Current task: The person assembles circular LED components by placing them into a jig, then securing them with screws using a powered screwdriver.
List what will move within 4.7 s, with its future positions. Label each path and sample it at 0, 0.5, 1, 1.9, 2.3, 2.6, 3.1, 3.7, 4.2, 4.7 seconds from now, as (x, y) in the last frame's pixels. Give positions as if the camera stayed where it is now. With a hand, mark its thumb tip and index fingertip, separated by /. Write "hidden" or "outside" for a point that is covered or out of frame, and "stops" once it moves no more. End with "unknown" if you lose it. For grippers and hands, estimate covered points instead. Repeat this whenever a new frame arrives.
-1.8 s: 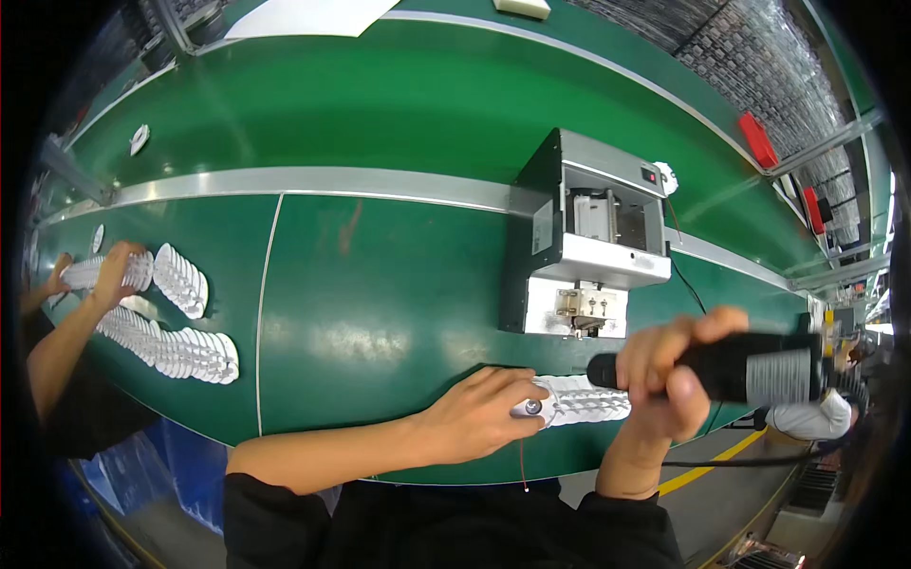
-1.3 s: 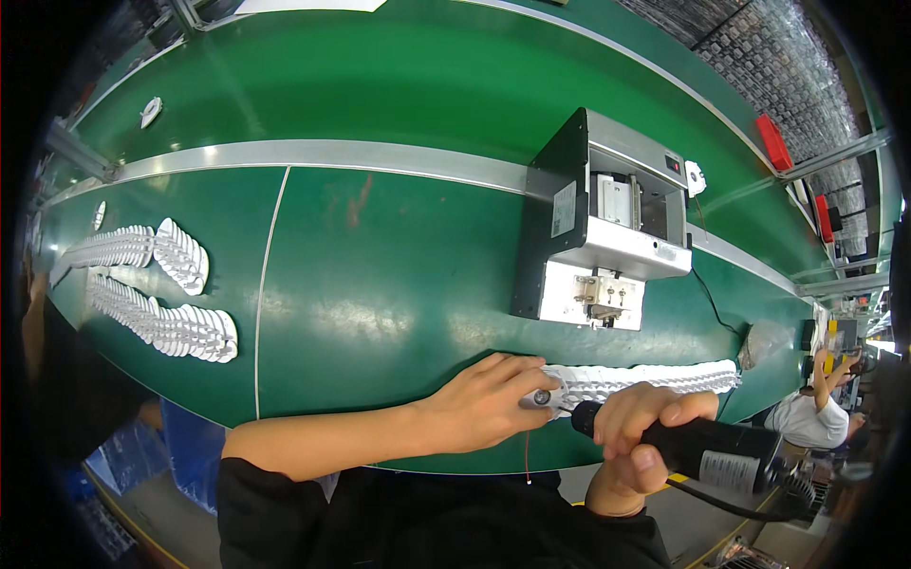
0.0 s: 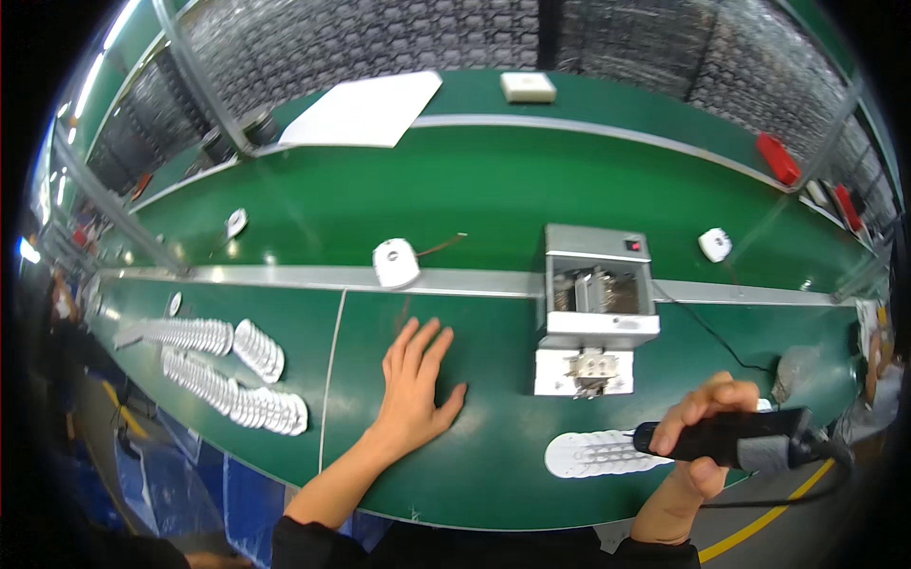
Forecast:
black electric screwdriver: (726, 440) (740, 341) (732, 354) (741, 363) (739, 357) (713, 352) (684, 351) (713, 377) (675, 354) (649, 321)
white round LED component with wire: (236, 222) (236, 222) (236, 222) (236, 222) (236, 222) (236, 222) (236, 222) (236, 222) (300, 223) (344, 280)
left hand: (455, 388)/(449, 333) (432, 306)/(415, 317) (418, 311)/(402, 330) (414, 309)/(396, 334) (408, 310)/(392, 334) (410, 308)/(394, 330) (417, 314)/(406, 329) (412, 318)/(399, 338) (310, 222)/(277, 206) (341, 196)/(319, 188)
right hand: (692, 468)/(723, 385) (699, 354)/(704, 292) (682, 377)/(690, 317) (681, 387)/(689, 310) (682, 380)/(683, 311) (649, 383)/(664, 305) (639, 404)/(643, 312) (641, 449)/(650, 306) (627, 438)/(636, 293) (614, 412)/(614, 299)

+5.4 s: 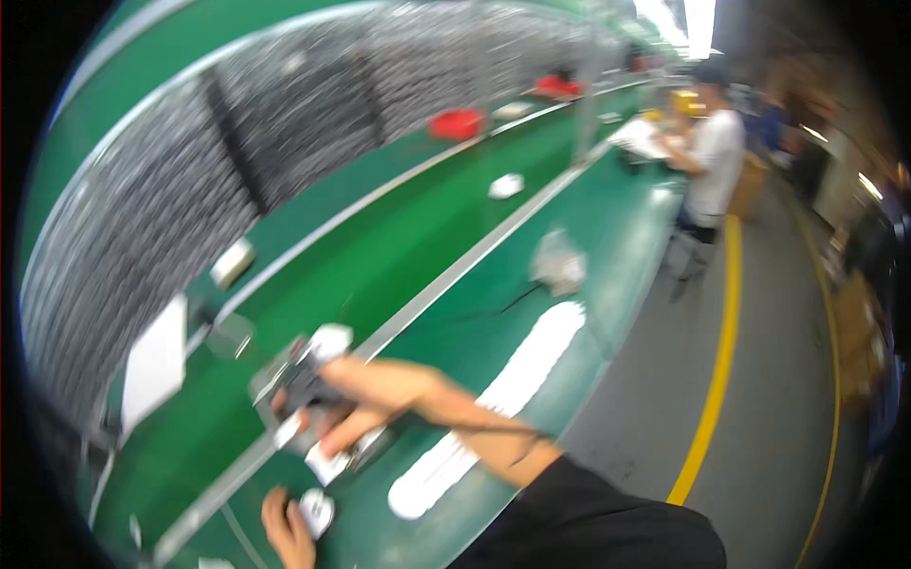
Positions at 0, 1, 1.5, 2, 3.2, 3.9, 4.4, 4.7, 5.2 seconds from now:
black electric screwdriver: (310, 387) (381, 423) (381, 429) (314, 392) (353, 484) (309, 410) (355, 479) (368, 483) (382, 510)
white round LED component with wire: (315, 511) (358, 501) (359, 496) (356, 504) (363, 510) (362, 512) (368, 511) stops
left hand: (290, 510)/(285, 498) (426, 521)/(426, 509) (425, 523)/(429, 506) (423, 522)/(428, 510) (421, 526)/(423, 513) (422, 525)/(422, 513) (423, 528)/(423, 512) (420, 529)/(423, 512) (429, 537)/(423, 513)
right hand: (328, 462)/(304, 413) (394, 476)/(365, 398) (413, 479)/(354, 389) (306, 401)/(291, 350) (356, 516)/(345, 476) (307, 418)/(292, 376) (359, 501)/(351, 455) (375, 514)/(366, 466) (392, 543)/(368, 504)

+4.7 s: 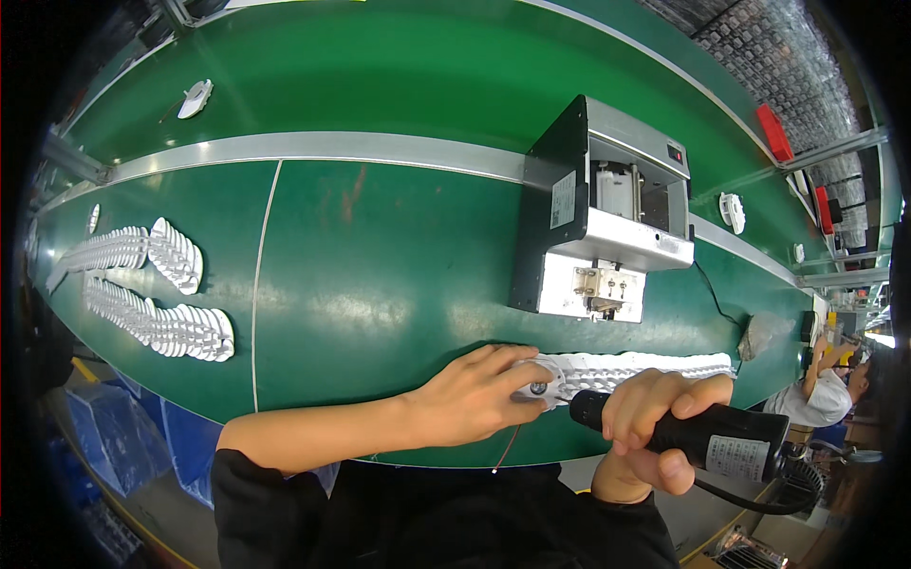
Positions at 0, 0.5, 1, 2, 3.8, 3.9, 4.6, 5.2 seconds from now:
black electric screwdriver: (686, 430) (665, 469) (738, 426) (724, 430) (711, 430) (713, 429) (736, 430) (744, 429)
white round LED component with wire: (538, 384) (539, 387) (481, 388) (666, 129) stops
white round LED component with wire: (195, 98) (195, 98) (195, 98) (322, 136) (407, 356) (407, 356) (519, 381) (542, 382)
left hand: (514, 414)/(539, 404) (510, 428)/(543, 408) (447, 397)/(508, 367) (275, 124)/(283, 135) (276, 355)/(268, 331) (297, 366)/(287, 348) (502, 410)/(524, 399) (528, 411)/(550, 402)
right hand: (661, 470)/(689, 401) (608, 495)/(647, 442) (731, 467)/(763, 392) (693, 467)/(718, 394) (696, 469)/(712, 390) (698, 469)/(714, 390) (685, 481)/(738, 405) (689, 481)/(744, 403)

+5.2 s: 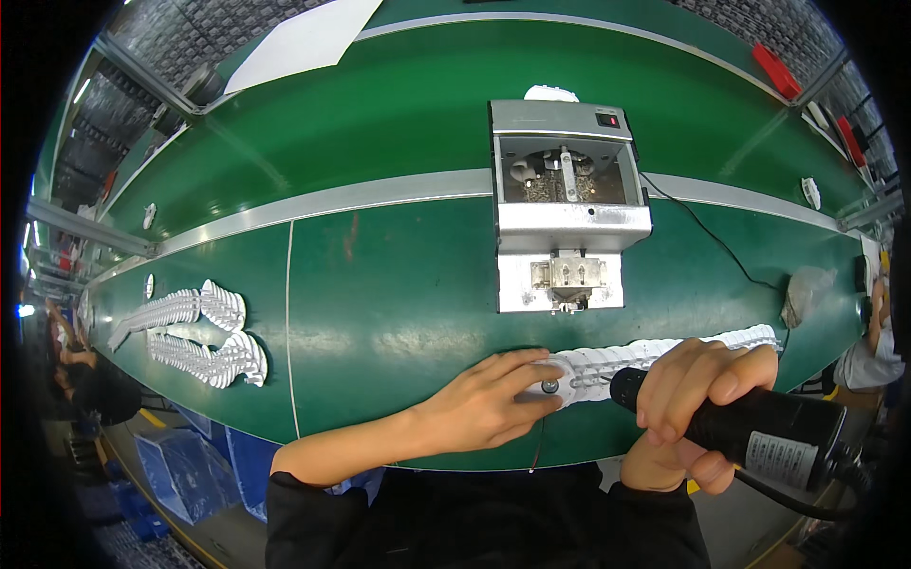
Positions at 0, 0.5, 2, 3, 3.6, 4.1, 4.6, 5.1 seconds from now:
black electric screwdriver: (733, 420) (732, 308) (605, 399) (682, 356) (666, 322) (622, 409) (594, 468) (684, 401)
white round LED component with wire: (548, 384) (528, 385) (515, 382) (508, 382) (508, 380) (509, 381) (507, 379) (491, 380)
left hand: (535, 414)/(555, 403) (526, 412)/(539, 404) (517, 411)/(532, 403) (524, 414)/(529, 403) (529, 414)/(530, 399) (528, 419)/(533, 403) (529, 417)/(535, 403) (515, 409)/(519, 389)
right hand: (667, 487)/(723, 387) (730, 334)/(735, 200) (550, 438)/(578, 359) (701, 407)/(723, 287) (665, 351)/(683, 252) (602, 455)/(638, 374) (548, 501)/(586, 431) (700, 468)/(730, 373)

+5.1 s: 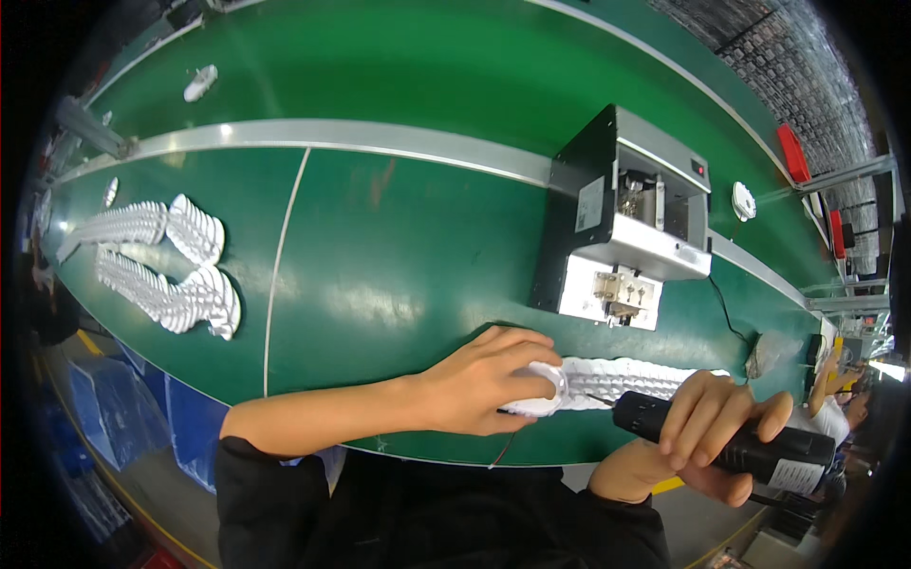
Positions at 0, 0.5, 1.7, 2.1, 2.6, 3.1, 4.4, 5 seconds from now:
black electric screwdriver: (726, 438) (743, 425) (784, 359) (795, 361) (763, 329) (745, 335) (762, 341) (764, 346)
white round LED component with wire: (538, 388) (550, 55) stops
left hand: (526, 412)/(539, 394) (428, 226)/(421, 167) (452, 195)/(446, 183) (432, 208)/(433, 194) (429, 210)/(427, 193) (448, 211)/(445, 195) (427, 209)/(430, 194) (426, 210)/(429, 195)
right hand: (731, 489)/(762, 423) (717, 469)/(754, 385) (846, 376)/(822, 281) (847, 412)/(831, 335) (823, 363)/(794, 292) (810, 376)/(800, 303) (812, 420)/(791, 318) (816, 422)/(797, 327)

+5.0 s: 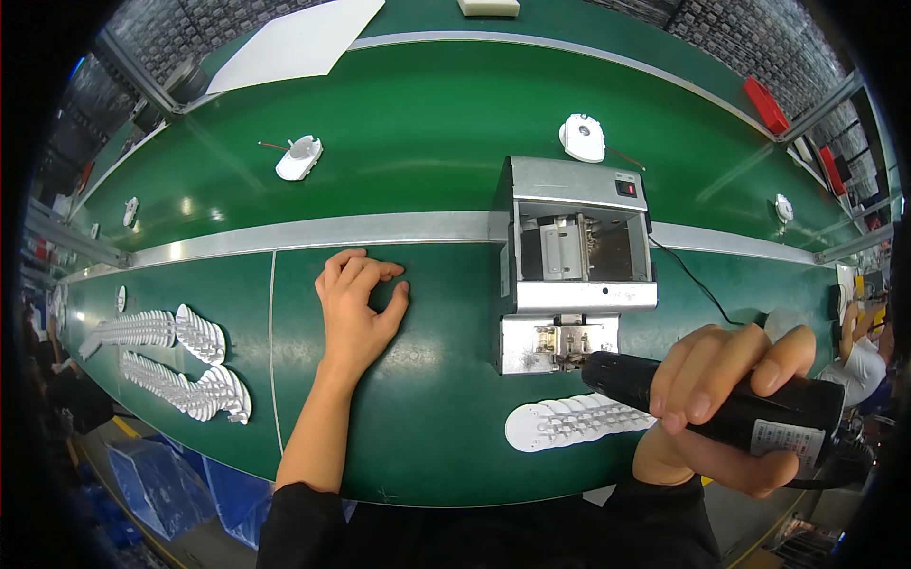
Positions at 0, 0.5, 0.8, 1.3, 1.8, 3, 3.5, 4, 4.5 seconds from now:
black electric screwdriver: (719, 403) (729, 410) (775, 361) (774, 400) (779, 324) (707, 464) (710, 455) (707, 432) (712, 396)
white round LED component with wire: (299, 158) (299, 158) (299, 158) (299, 158) (357, 156) (532, 466) (536, 445) (533, 440) (525, 439)
left hand: (396, 288)/(394, 275) (392, 289)/(390, 276) (391, 288)/(389, 274) (375, 250)/(359, 227) (361, 155)/(337, 147) (501, 452)/(519, 444) (512, 455)/(537, 446) (515, 455)/(540, 445) (525, 452)/(541, 444)
right hand: (781, 486)/(765, 368) (820, 488)/(812, 380) (842, 477)/(860, 384) (819, 518)/(850, 420) (857, 383)/(845, 286) (661, 525)/(718, 408) (675, 510)/(683, 398) (666, 480)/(700, 394) (690, 403)/(721, 311)

